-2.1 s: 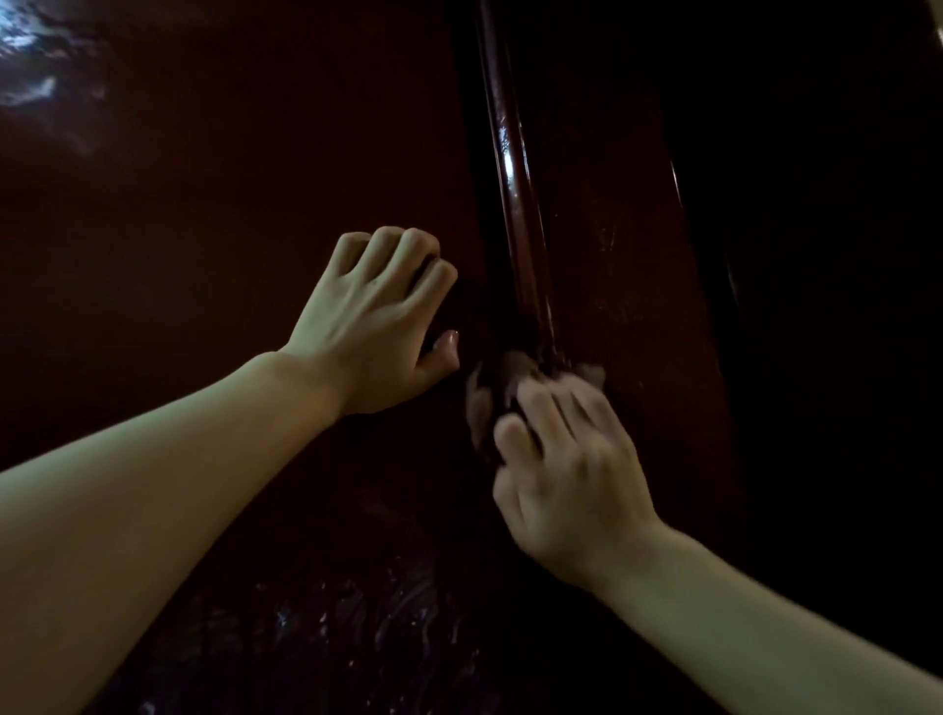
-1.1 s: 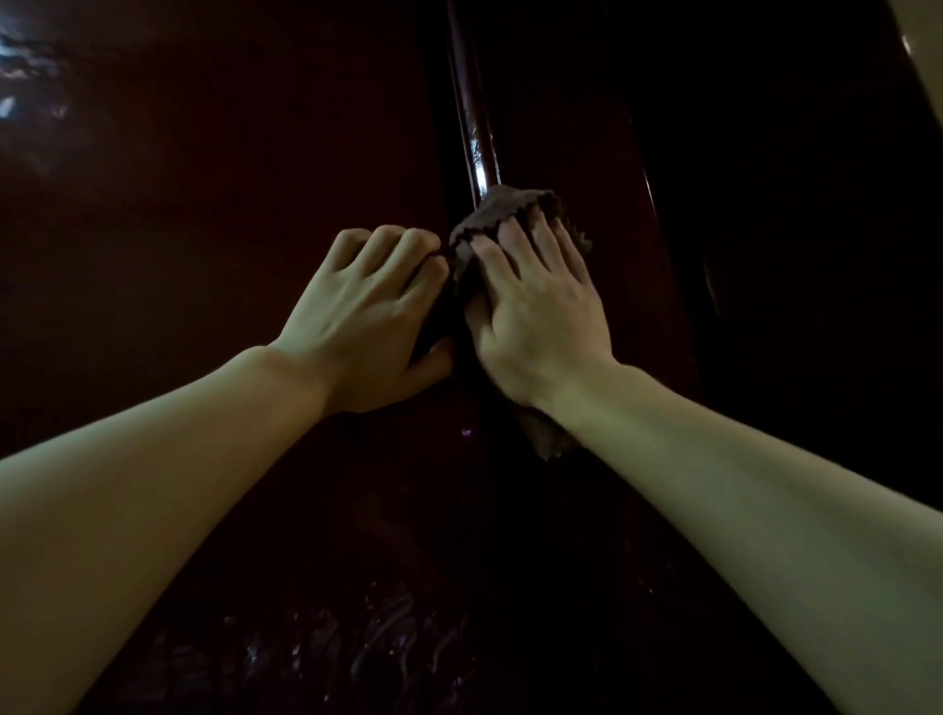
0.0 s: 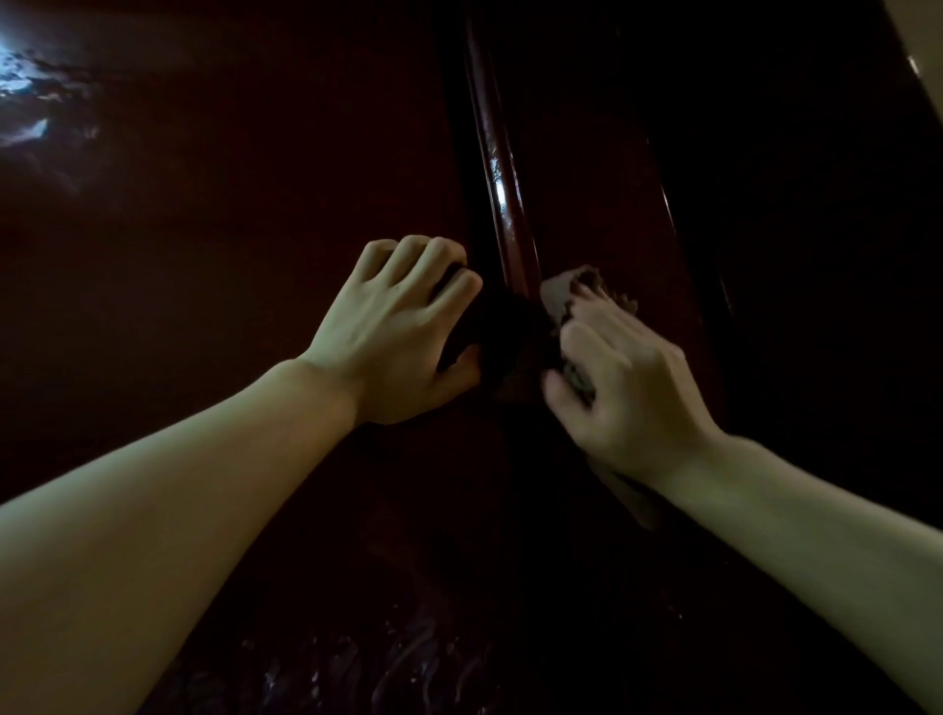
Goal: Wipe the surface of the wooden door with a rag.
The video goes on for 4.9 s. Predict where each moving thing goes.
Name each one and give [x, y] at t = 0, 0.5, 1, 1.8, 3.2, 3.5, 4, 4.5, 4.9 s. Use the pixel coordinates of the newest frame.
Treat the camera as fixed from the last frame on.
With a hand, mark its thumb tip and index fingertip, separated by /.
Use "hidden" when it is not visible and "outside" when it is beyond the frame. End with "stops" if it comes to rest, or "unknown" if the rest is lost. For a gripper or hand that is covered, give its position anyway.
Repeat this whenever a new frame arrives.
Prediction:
brown rag with zigzag edges: [584, 324] [559, 465] [570, 502] [572, 520] [385, 562] [326, 498] [215, 537] [114, 583] [30, 702]
left hand: [484, 341]/[461, 280] [486, 360]/[471, 292] [516, 417]/[496, 337] [469, 414]/[486, 357] [222, 540]/[234, 452] [142, 578]/[139, 466] [33, 594]/[11, 472] outside outside
right hand: [549, 362]/[569, 367] [570, 523]/[571, 535] [578, 568]/[582, 568] [581, 566]/[573, 556] [364, 643]/[360, 581] [309, 567]/[310, 512] [199, 617]/[205, 556] [73, 686]/[86, 617] outside

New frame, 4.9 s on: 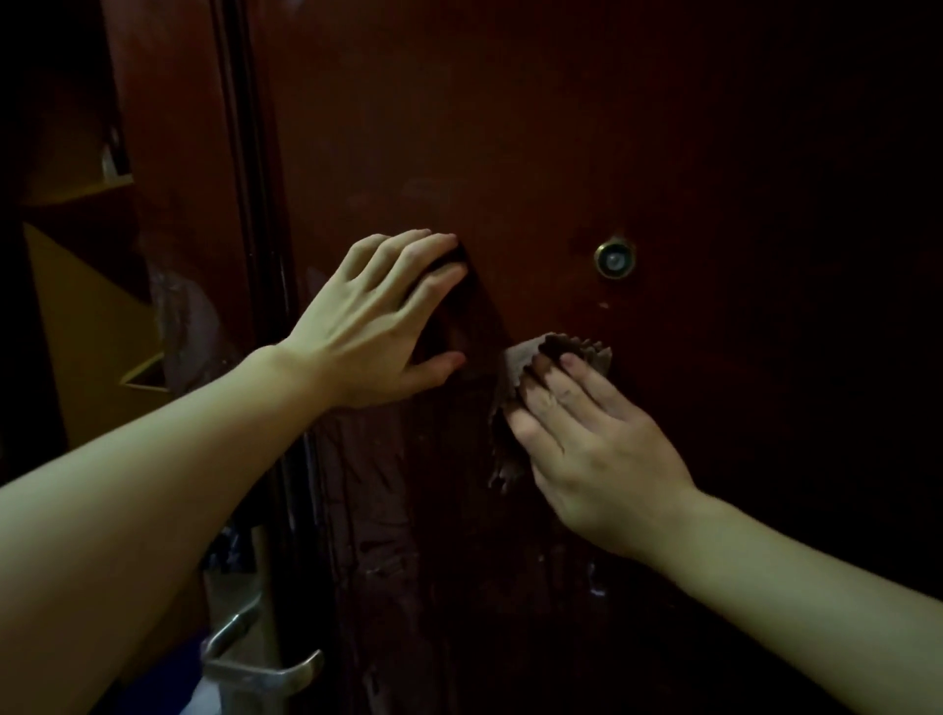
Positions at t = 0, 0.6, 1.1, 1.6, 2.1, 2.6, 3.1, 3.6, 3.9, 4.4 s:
brown rag with zigzag edges: [539, 386] [454, 336] [374, 341] [315, 331] [318, 372] [268, 373] [241, 365] [217, 365] [184, 252] [173, 266]
left hand: [461, 343]/[447, 255] [354, 365]/[339, 266] [313, 381]/[296, 288] [277, 396]/[250, 306] [264, 409]/[234, 321] [248, 414]/[214, 331] [225, 431]/[184, 351] [197, 452]/[159, 375] [189, 457]/[159, 380] [190, 458]/[154, 387]
right hand: [539, 439]/[525, 397] [448, 384]/[445, 340] [367, 392]/[366, 351] [313, 387]/[318, 343] [319, 431]/[321, 403] [276, 422]/[272, 398] [252, 416]/[250, 389] [232, 418]/[226, 389] [185, 316]/[199, 279] [173, 324]/[191, 290]

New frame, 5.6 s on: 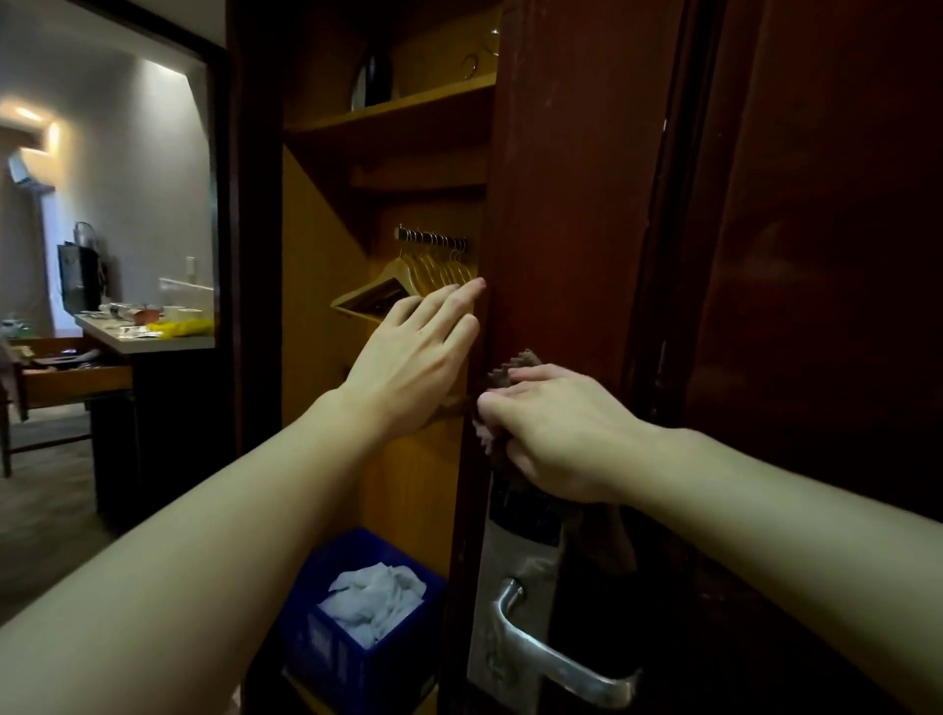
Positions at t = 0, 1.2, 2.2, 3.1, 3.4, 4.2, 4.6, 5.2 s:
brown rag with zigzag edges: [513, 401] [686, 352] [548, 415] [504, 479] [507, 520] [649, 358] [698, 380] [692, 398]
left hand: [462, 393]/[458, 325] [537, 384]/[535, 294] [481, 407]/[518, 321] [471, 464]/[517, 330] [473, 480]/[520, 330] [512, 489]/[528, 350] [553, 468]/[565, 348] [597, 482]/[609, 344]
right hand: [504, 439]/[492, 443] [681, 367]/[665, 346] [549, 449]/[535, 414] [484, 516]/[498, 511] [513, 563]/[511, 546] [661, 404]/[644, 369] [707, 444]/[689, 412] [692, 463]/[678, 423]

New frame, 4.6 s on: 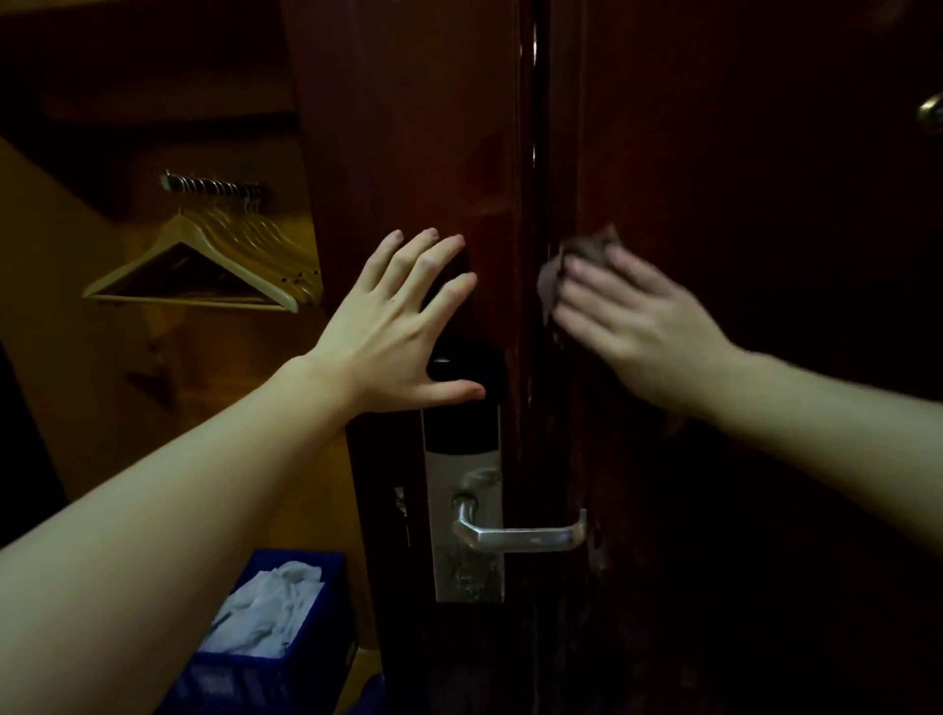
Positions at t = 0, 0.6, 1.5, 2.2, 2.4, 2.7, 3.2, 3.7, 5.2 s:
brown rag with zigzag edges: [575, 274] [573, 290] [558, 395] [702, 329] [725, 425] [795, 348] [861, 331] outside outside
left hand: [486, 381]/[461, 271] [524, 381]/[501, 258] [522, 383]/[515, 247] [621, 362]/[652, 252] [665, 369]/[688, 261] [708, 390]/[741, 289] [753, 400]/[812, 290] [872, 399]/[916, 289] outside
right hand: [595, 323]/[570, 304] [587, 341]/[564, 315] [578, 443]/[543, 420] [702, 328]/[685, 291] [717, 424]/[700, 392] [794, 349]/[767, 319] [859, 333]/[836, 298] outside/[940, 304] outside

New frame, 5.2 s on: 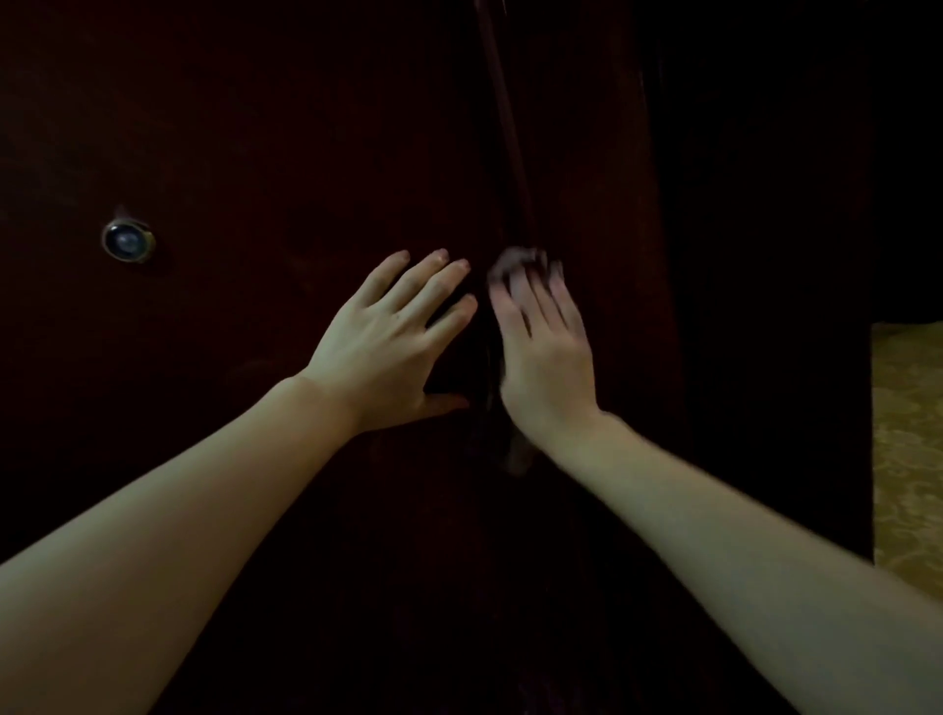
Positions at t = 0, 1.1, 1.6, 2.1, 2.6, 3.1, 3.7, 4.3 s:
brown rag with zigzag edges: [519, 317] [587, 412] [607, 414] [626, 415] [595, 357] [571, 359] [565, 445] [540, 552]
left hand: [462, 395]/[459, 290] [520, 373]/[521, 245] [541, 374]/[525, 245] [553, 376]/[528, 251] [553, 365]/[531, 250] [526, 438]/[477, 343] [533, 547]/[477, 476] [516, 638]/[451, 554]
right hand: [514, 326]/[506, 285] [559, 435]/[554, 392] [552, 440]/[603, 374] [559, 449]/[615, 370] [554, 376]/[555, 338] [562, 369]/[540, 328] [565, 459]/[532, 422] [523, 591]/[505, 544]

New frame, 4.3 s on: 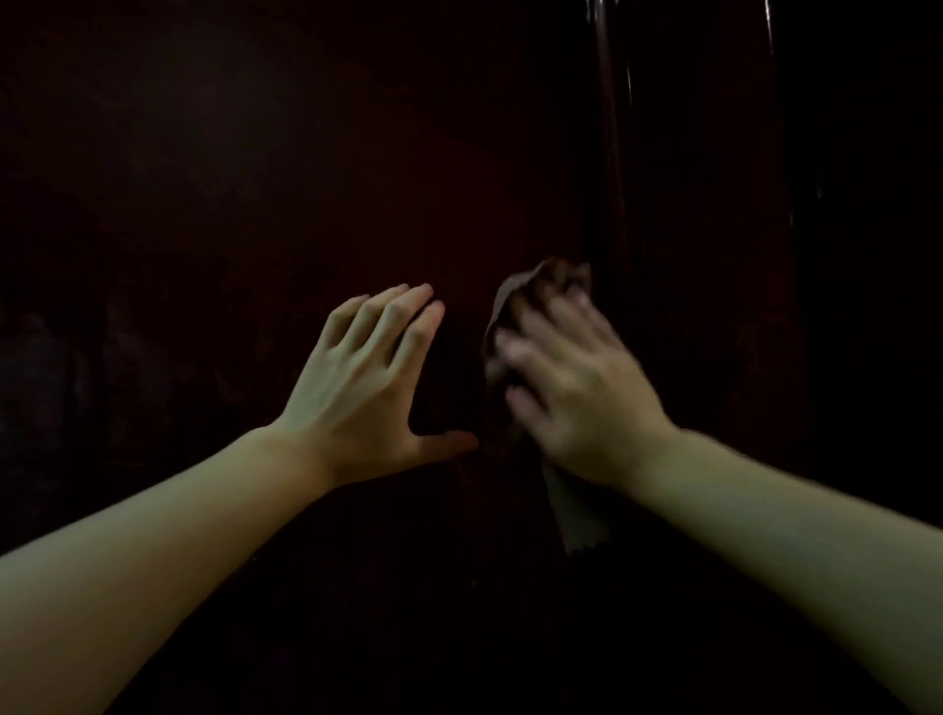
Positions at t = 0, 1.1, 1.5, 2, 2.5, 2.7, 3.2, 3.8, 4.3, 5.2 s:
brown rag with zigzag edges: [542, 354] [662, 390] [687, 426] [684, 504] [602, 471] [546, 475] [455, 419] [314, 421] [265, 422] [193, 441]
left hand: [480, 431]/[431, 305] [583, 503]/[556, 350] [594, 514]/[555, 353] [594, 511]/[554, 359] [461, 540]/[369, 376] [424, 527]/[326, 380] [330, 555]/[300, 382] [266, 572]/[205, 389] [236, 574]/[115, 416] [178, 588]/[39, 441]
right hand: [507, 390]/[501, 341] [618, 416]/[642, 344] [673, 416]/[695, 341] [644, 525]/[651, 441] [571, 488]/[571, 403] [506, 497]/[518, 412] [412, 438]/[428, 351] [278, 471]/[274, 389] [224, 473]/[226, 387] [155, 497]/[156, 413]

